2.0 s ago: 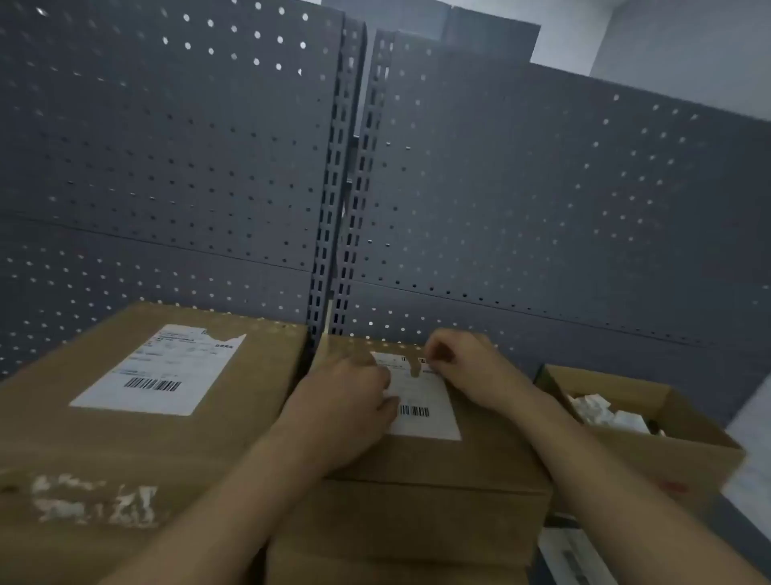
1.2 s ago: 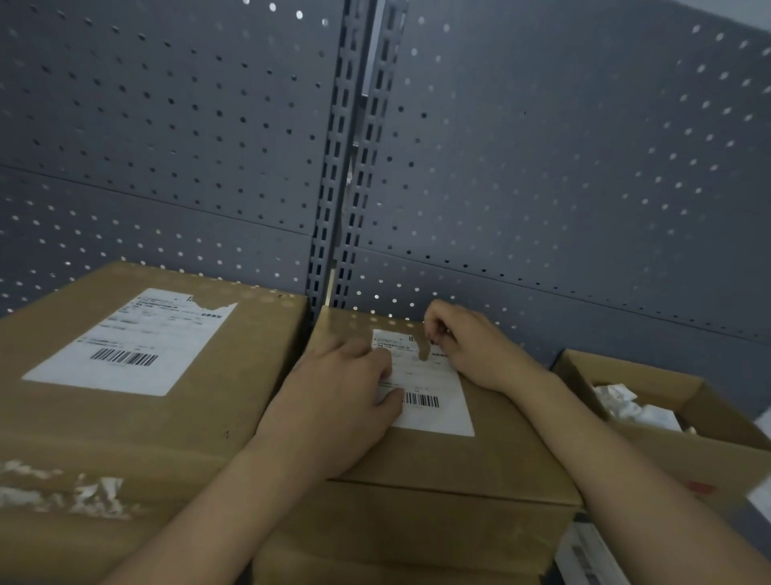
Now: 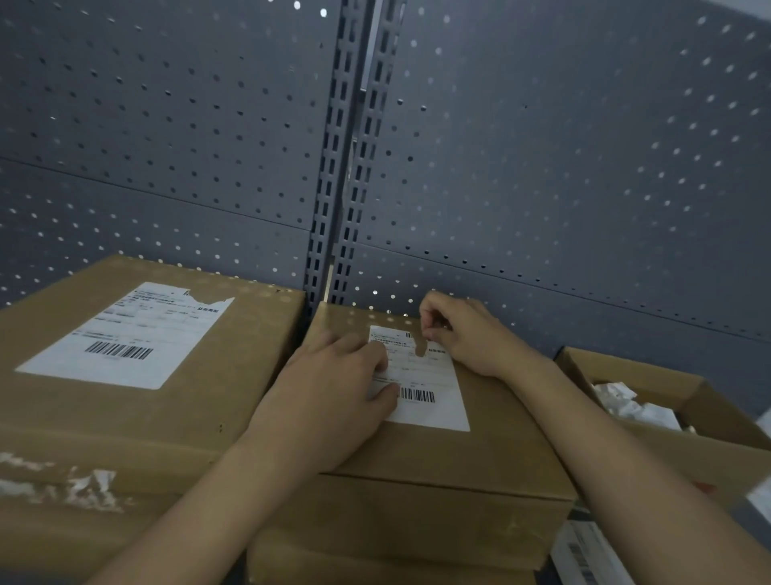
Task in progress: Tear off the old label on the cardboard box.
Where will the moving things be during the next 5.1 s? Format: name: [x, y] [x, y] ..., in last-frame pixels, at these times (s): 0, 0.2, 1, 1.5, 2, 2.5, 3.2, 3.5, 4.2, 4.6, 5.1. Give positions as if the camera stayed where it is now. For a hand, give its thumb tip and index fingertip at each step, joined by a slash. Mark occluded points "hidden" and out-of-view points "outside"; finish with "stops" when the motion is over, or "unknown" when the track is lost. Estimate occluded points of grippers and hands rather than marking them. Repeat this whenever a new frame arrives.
right hand: [425, 330]/[430, 330] [444, 333]/[430, 334] [436, 335]/[424, 326] [442, 326]/[440, 336] [445, 325]/[432, 314] [440, 342]/[432, 344] [436, 338]/[422, 331] [436, 343]/[417, 345] [447, 334]/[428, 333] [430, 343]/[424, 338] [442, 335]/[442, 344]

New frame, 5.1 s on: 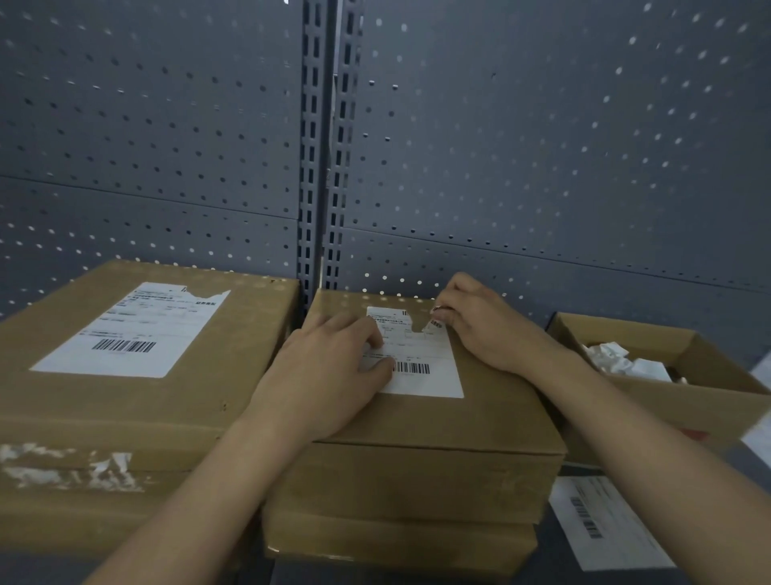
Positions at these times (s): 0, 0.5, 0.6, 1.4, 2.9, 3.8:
small torn label scraps: [435, 321] [441, 318] [440, 322] [467, 322] [418, 309] [433, 328]
right hand: [433, 310]/[434, 319] [421, 321]/[444, 326] [428, 314]/[444, 324] [461, 304]/[467, 328] [419, 323]/[412, 320] [424, 334]/[421, 333]

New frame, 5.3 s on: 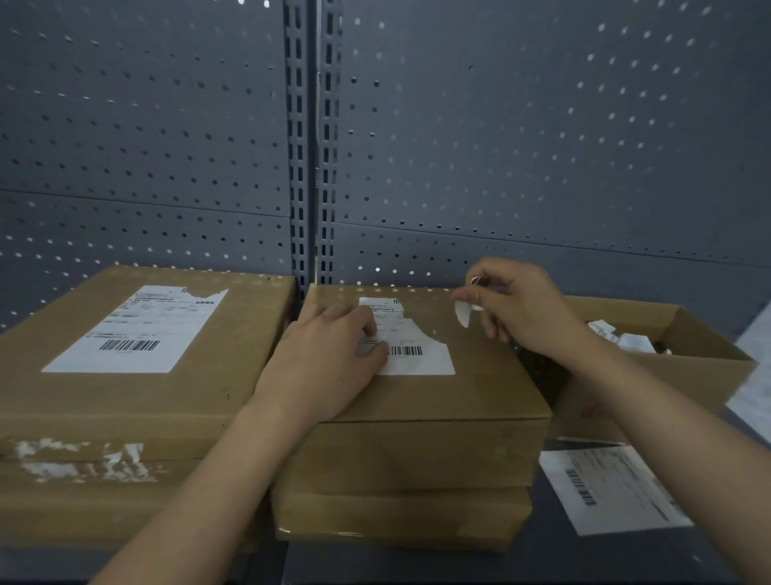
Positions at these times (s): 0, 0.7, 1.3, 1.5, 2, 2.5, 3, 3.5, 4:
small torn label scraps: [465, 309] [471, 320] [512, 331] [506, 325] [565, 324] [619, 325] [610, 329] [600, 329] [588, 337]
right hand: [459, 289]/[470, 299] [449, 293]/[450, 319] [499, 301]/[492, 319] [509, 303]/[495, 309] [547, 304]/[558, 313] [612, 294]/[637, 330] [590, 312]/[601, 325] [588, 291]/[609, 326] [583, 334]/[580, 336]

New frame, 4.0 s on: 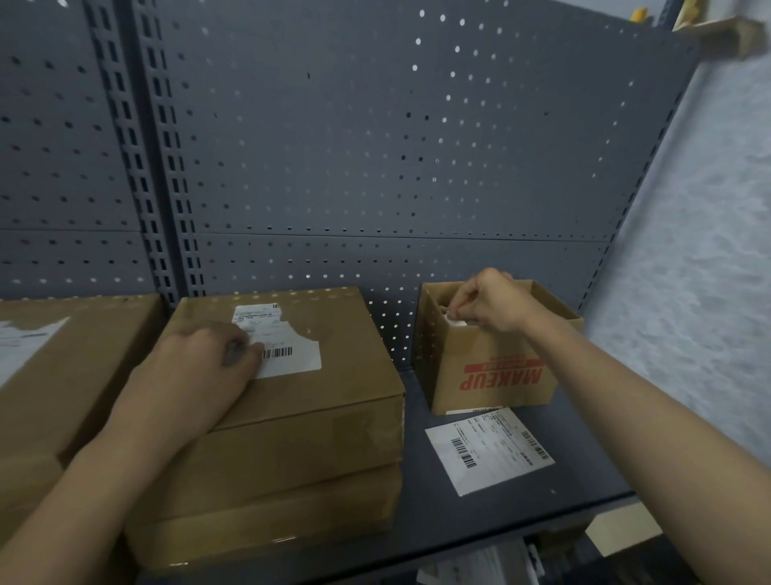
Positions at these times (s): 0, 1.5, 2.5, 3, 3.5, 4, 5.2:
left hand: [263, 342]/[252, 339] [236, 350]/[241, 354] [239, 356]/[239, 361] [238, 354]/[239, 361] [240, 356]/[240, 363] [242, 355]/[250, 347] [240, 358]/[242, 362]
right hand: [451, 315]/[448, 317] [322, 335]/[317, 331] [322, 365]/[322, 373] [315, 361]/[317, 367] [336, 357]/[329, 369] [308, 366]/[311, 369] [313, 362]/[318, 366]

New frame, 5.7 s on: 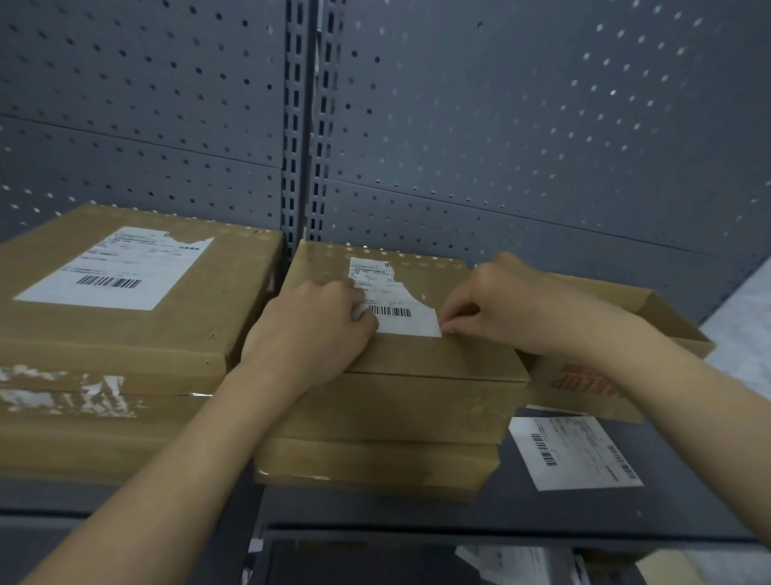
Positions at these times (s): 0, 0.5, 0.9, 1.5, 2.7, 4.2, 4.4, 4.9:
white barcode shipping label: [389, 302] [389, 302] [389, 302] [388, 300] [381, 297] [376, 295] stops
left hand: [365, 306]/[358, 309] [367, 307]/[360, 309] [365, 308]/[357, 315] [365, 304]/[357, 312] [366, 302]/[365, 299] [339, 295]/[332, 292] [338, 297]/[333, 289] [335, 298]/[323, 301]
right hand: [444, 318]/[440, 328] [455, 317]/[458, 331] [448, 312]/[461, 326] [438, 328]/[438, 338] [412, 297]/[404, 303] [412, 290]/[412, 302] [406, 287]/[409, 299] [388, 285]/[392, 289]

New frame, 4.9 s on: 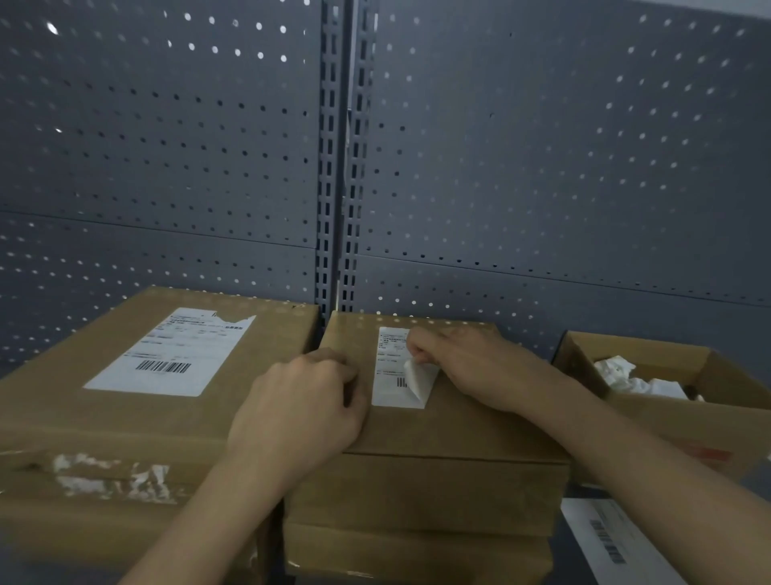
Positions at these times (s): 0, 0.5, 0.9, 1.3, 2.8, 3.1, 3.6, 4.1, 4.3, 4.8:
white barcode shipping label: [401, 369] [400, 369] [402, 369] [398, 368] [393, 343] [403, 349] [395, 347] [406, 333] [405, 339] [400, 339]
right hand: [418, 359]/[423, 364] [410, 348]/[410, 359] [431, 349]/[409, 355] [415, 385]/[420, 383] [395, 317]/[395, 321] [417, 330]/[390, 338] [381, 343]/[403, 348] [409, 296]/[393, 305] [400, 304]/[390, 320] [381, 362]/[404, 335]

